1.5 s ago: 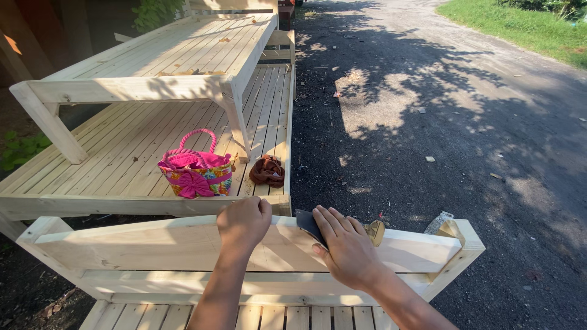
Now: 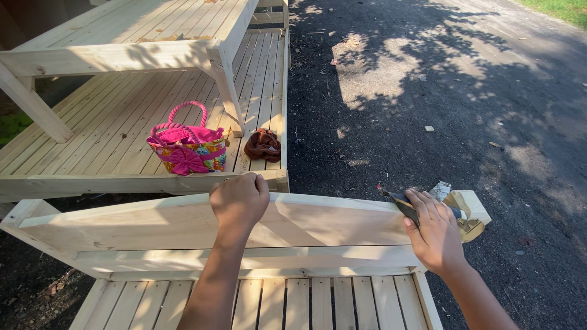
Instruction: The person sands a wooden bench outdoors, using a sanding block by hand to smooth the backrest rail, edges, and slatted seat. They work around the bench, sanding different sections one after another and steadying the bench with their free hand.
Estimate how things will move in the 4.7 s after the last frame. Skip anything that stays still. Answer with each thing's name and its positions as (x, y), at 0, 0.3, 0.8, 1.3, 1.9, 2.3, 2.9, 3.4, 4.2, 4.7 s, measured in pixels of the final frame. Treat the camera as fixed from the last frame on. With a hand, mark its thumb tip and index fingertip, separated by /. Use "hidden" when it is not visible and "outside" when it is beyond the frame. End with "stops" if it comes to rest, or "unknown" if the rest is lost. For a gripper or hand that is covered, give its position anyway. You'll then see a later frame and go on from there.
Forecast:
dark sandpaper sanding block with yellow backing: (424, 214) (306, 203) (476, 170) (428, 215) (431, 223) (445, 243) (461, 266) (423, 249) (388, 235) outside
left hand: (258, 177)/(254, 189) (256, 175)/(253, 185) (237, 176)/(228, 184) (387, 230)/(357, 228) (397, 268)/(374, 257) (420, 275)/(406, 275) (426, 289)/(415, 294) (387, 271)/(383, 270) outside/(310, 287) outside
right hand: (403, 212)/(408, 183) (300, 226)/(298, 185) (497, 179)/(484, 184) (409, 235)/(409, 200) (411, 241)/(415, 210) (425, 267)/(437, 229) (438, 284)/(454, 254) (416, 273)/(408, 232) (377, 260)/(376, 223) outside

